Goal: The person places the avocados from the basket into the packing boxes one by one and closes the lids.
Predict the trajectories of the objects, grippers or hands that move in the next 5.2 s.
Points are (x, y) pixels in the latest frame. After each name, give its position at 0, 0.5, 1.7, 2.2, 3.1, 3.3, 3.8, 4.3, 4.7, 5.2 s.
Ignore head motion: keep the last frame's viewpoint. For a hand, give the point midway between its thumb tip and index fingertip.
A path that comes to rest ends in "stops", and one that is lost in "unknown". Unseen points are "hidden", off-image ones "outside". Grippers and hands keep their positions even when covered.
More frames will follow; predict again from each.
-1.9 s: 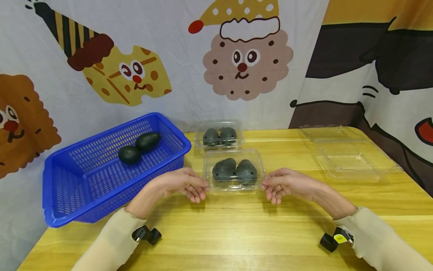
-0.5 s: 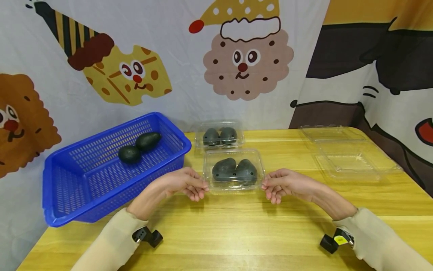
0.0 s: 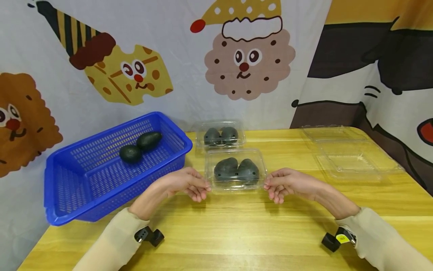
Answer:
closed clear plastic box with two avocados: (236, 170) (241, 169) (257, 167) (265, 165) (277, 162) (279, 161) (280, 157) (278, 151) (276, 148) (275, 145)
left hand: (210, 190) (217, 189) (235, 187) (243, 185) (258, 183) (260, 181) (261, 175) (261, 168) (260, 164) (260, 161)
right hand: (268, 188) (274, 188) (292, 185) (300, 183) (313, 178) (315, 176) (314, 173) (308, 165) (305, 160) (304, 156)

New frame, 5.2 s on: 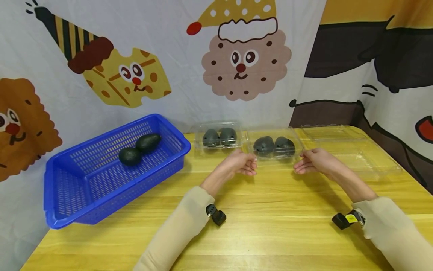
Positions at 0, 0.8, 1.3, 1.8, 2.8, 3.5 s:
closed clear plastic box with two avocados: (273, 145) (272, 140) (272, 136) stops
left hand: (258, 161) (257, 155) (258, 150) (257, 148) (262, 149) (273, 155)
right hand: (302, 156) (300, 149) (297, 145) (297, 143) (304, 139) (309, 133)

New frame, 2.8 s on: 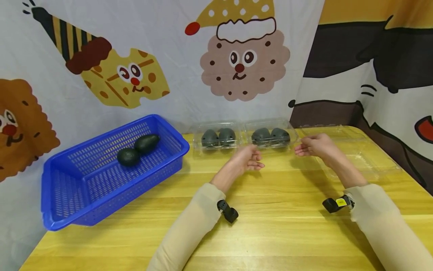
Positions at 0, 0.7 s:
left hand: (261, 150) (272, 155)

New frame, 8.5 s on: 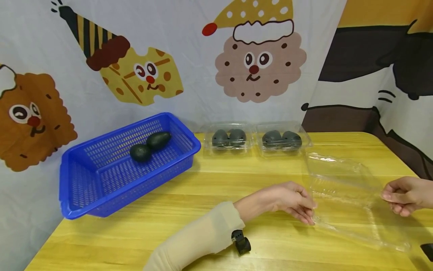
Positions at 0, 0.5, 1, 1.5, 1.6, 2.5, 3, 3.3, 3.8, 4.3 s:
empty clear plastic clamshell box: (348, 202) (342, 205) (333, 206) (322, 204) (320, 204) (301, 201) (290, 198) (284, 197) (272, 196) (263, 194)
left hand: (318, 210) (314, 215) (304, 217) (294, 214) (292, 214) (272, 213) (263, 209) (256, 209) (244, 209) (236, 210)

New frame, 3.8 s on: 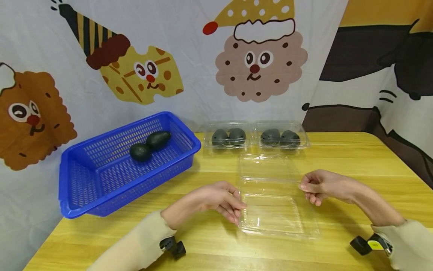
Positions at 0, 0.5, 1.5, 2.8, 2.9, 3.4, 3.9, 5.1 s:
empty clear plastic clamshell box: (272, 196) (263, 194) stops
left hand: (244, 209) (236, 210) (231, 202) (202, 151) (200, 148) (186, 132) (171, 116) (149, 128)
right hand: (303, 191) (295, 190) stops

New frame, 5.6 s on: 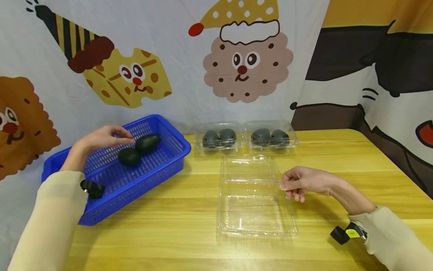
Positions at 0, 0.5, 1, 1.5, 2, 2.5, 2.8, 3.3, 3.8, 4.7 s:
dark green avocado: (129, 157) (130, 157) (132, 160) (133, 161) (132, 154) (136, 142) (138, 137) (141, 126) (151, 129) (185, 149)
left hand: (133, 140) (132, 152) (132, 157) (135, 160) (137, 154) (141, 141) (141, 135) (146, 125) (153, 123) (185, 147)

